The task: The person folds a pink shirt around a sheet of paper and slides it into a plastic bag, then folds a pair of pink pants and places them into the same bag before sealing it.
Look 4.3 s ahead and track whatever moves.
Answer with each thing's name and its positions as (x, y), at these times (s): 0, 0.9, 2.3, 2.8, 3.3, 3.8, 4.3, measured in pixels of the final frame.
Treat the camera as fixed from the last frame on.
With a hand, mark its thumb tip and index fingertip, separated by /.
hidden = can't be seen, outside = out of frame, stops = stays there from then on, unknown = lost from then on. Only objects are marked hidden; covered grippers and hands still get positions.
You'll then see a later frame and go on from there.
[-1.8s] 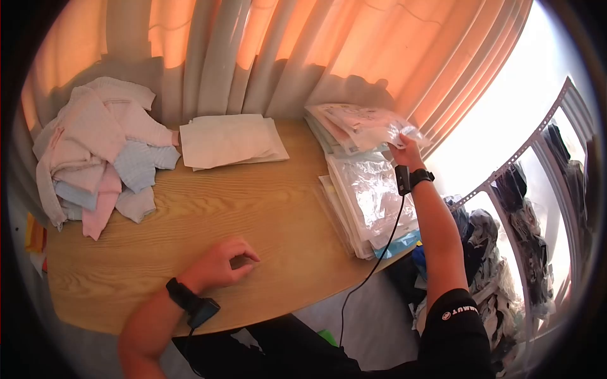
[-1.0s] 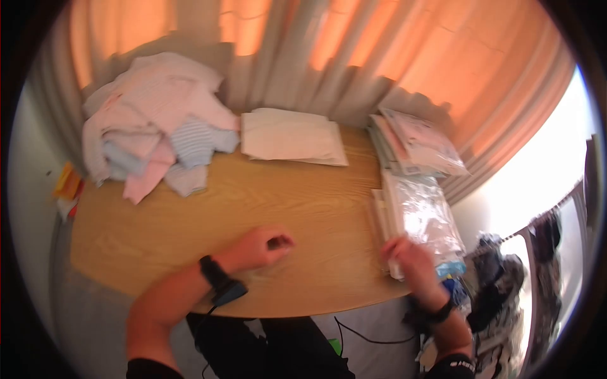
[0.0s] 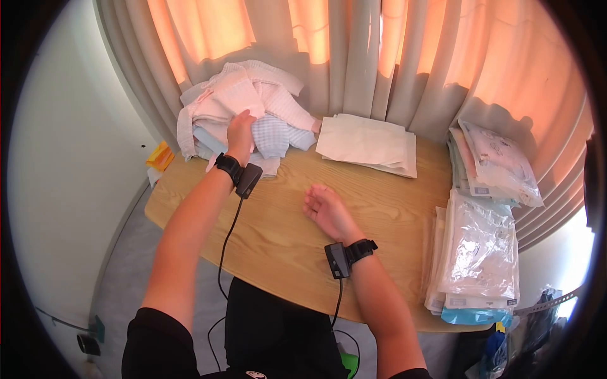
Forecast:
pink striped pants: (235, 94) (236, 187) (278, 219) (270, 220) (270, 223) (276, 225) (275, 224)
left hand: (257, 115)/(254, 109) (161, 177)/(143, 132) (291, 276)/(300, 264) (259, 259)/(248, 237) (272, 273)/(279, 252) (265, 257)/(261, 232) (256, 253)/(264, 225)
right hand: (319, 189)/(314, 185) (340, 184)/(325, 163) (293, 205)/(293, 181) (301, 203)/(302, 179) (282, 212)/(291, 196) (297, 213)/(302, 195) (282, 210)/(289, 193)

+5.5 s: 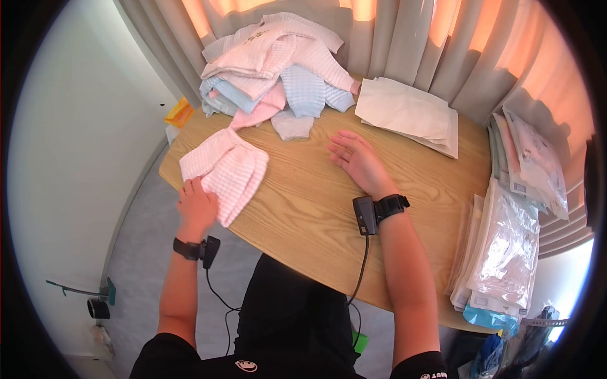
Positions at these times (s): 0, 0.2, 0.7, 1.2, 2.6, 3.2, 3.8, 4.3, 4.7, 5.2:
pink striped pants: (226, 173) (213, 164) (206, 165) stops
pink long-sleeved shirt: (251, 51) (251, 51) (251, 51) (269, 53) (267, 154) (315, 183) (342, 203) stops
left hand: (213, 194)/(201, 180) (207, 186)/(193, 176) (242, 112)/(241, 94) (257, 73)/(254, 46) (175, 121)/(186, 97) (229, 145)/(223, 129) (279, 205)/(271, 179) stops
right hand: (346, 138)/(340, 132) (355, 134)/(352, 127) (369, 136)/(392, 123) (364, 140)/(378, 123) (331, 162)/(338, 128) (399, 153)/(400, 138) (410, 154)/(405, 134) (407, 151)/(405, 130) (404, 149)/(403, 130) (405, 145)/(406, 128)

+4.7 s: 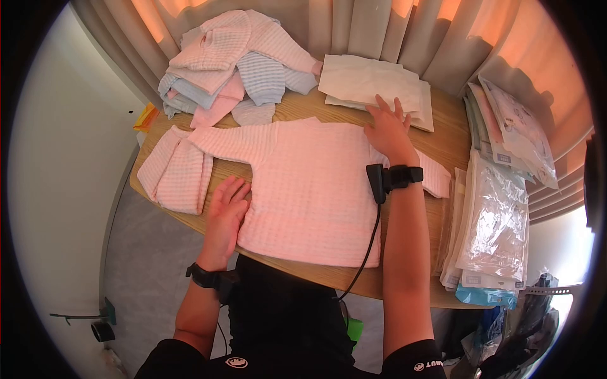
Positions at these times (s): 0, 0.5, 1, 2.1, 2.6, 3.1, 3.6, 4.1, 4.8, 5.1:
pink long-sleeved shirt: (310, 192) (310, 192) (310, 192) (311, 218) (312, 190) (311, 186) (314, 187) (317, 181) (313, 173) (314, 175)
white paper sheet: (371, 85) (369, 83) (334, 82) (314, 173) (311, 183) stops
left hand: (243, 200)/(238, 176) (244, 200)/(238, 176) (243, 199)/(238, 175) (275, 173)/(270, 139) (294, 206)/(307, 157) (300, 142)/(293, 123) (296, 136)/(292, 114) (295, 122)/(289, 104) (297, 123)/(292, 102) (294, 118)/(292, 100)
right hand: (374, 126)/(371, 107) (375, 123)/(375, 105) (392, 73)/(385, 57) (344, 131)/(341, 118) (344, 132)/(344, 119) (347, 130)/(341, 123) (350, 125)/(351, 117) (394, 150)/(410, 142) (352, 125)/(357, 103) (338, 158)/(335, 119)

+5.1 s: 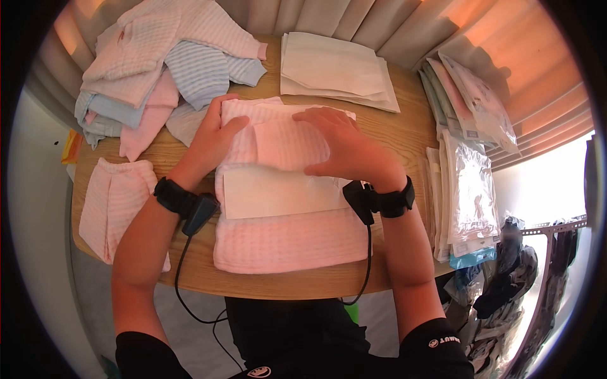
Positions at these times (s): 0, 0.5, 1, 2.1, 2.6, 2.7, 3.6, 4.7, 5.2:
pink long-sleeved shirt: (290, 188) (290, 187) (291, 188) (289, 156) (301, 114) (308, 102) (291, 92) (283, 87) (272, 79)
white paper sheet: (286, 192) (286, 192) (286, 192) (287, 177) (293, 135) (300, 116) (269, 105) (315, 29) (299, 16)
left hand: (251, 121)/(242, 98) (258, 125)/(242, 96) (261, 134)/(241, 95) (247, 120)/(245, 90) (235, 103)/(254, 101) (233, 99)/(256, 104) (238, 123)/(252, 107) (225, 90)/(238, 90) (221, 89)/(238, 93)
right hand: (316, 164)/(305, 116) (320, 127)/(318, 112) (324, 116)/(334, 92) (342, 113)/(337, 91) (370, 85)/(371, 65) (381, 80)/(385, 62) (365, 81)/(364, 65) (321, 166)/(317, 84) (301, 149)/(311, 82)

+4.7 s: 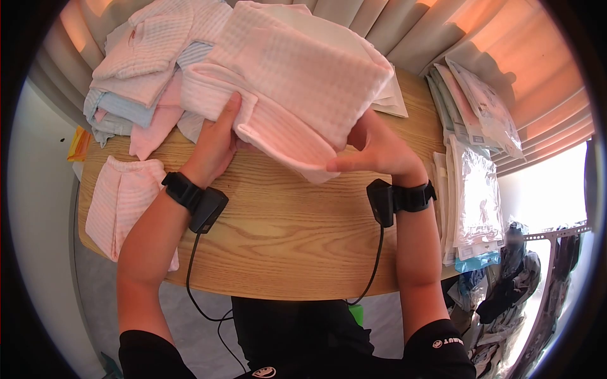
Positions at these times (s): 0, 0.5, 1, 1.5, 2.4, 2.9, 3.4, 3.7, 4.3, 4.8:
pink long-sleeved shirt: (294, 90) (283, 83) (283, 83) (291, 84) (288, 95) (303, 146) (305, 155) (313, 153) (325, 201) (325, 201)
white paper sheet: (327, 34) (311, 21) (305, 18) (303, 28) (296, 39) hidden hidden hidden hidden hidden
clear printed plastic bag: (475, 191) (475, 191) (475, 191) (475, 191) (475, 191) (475, 191) (475, 191) (475, 191) (483, 206) (496, 182)
left hand: (238, 92)/(250, 92) (234, 91)/(250, 95) (232, 94)/(234, 83) (233, 89)/(232, 82) (226, 95)/(229, 84) (252, 130)/(254, 108) (253, 135)/(254, 101) (254, 131)/(252, 103) (262, 138)/(264, 111) (262, 120)/(263, 95)
right hand: (333, 168)/(329, 88) (313, 152)/(323, 86) (338, 123)/(345, 77) (346, 124)/(345, 86) (342, 122)/(343, 91) (363, 173)/(368, 142) (349, 141)/(361, 112) (355, 145)/(364, 115) (454, 247)/(466, 226) (506, 245)/(511, 241)

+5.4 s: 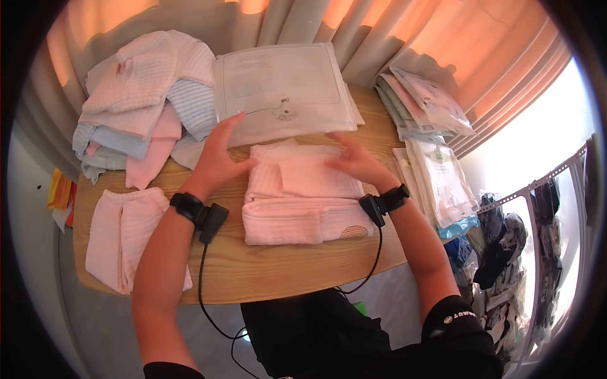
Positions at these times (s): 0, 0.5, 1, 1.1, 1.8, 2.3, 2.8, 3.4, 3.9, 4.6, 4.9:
pink long-sleeved shirt: (305, 194) (301, 238) (287, 271) (285, 273) (300, 261) (311, 246) (313, 242) (322, 226) (339, 198) (332, 192) (334, 190)
clear printed plastic bag: (283, 93) (292, 112) (305, 118) (304, 120) (305, 127) (306, 127) (305, 127) (308, 123) (308, 123) (307, 121) (310, 118)
left hand: (253, 157)/(246, 113) (241, 149)/(237, 119) (256, 159)/(257, 143) (257, 161)/(258, 144) (259, 166)/(258, 161) (258, 163)/(262, 162) (265, 172)/(273, 166) (270, 169)/(282, 153) (276, 175)/(292, 158) (264, 158)/(257, 140) (265, 153)/(269, 142)
right hand: (336, 153)/(334, 131) (344, 232)/(347, 216) (334, 300)/(321, 287) (333, 301)/(317, 294) (334, 292)/(321, 282) (346, 280)/(334, 263) (349, 276)/(337, 258) (356, 265)/(346, 244) (359, 229)/(352, 213) (349, 220)/(344, 205) (350, 218)/(343, 206)

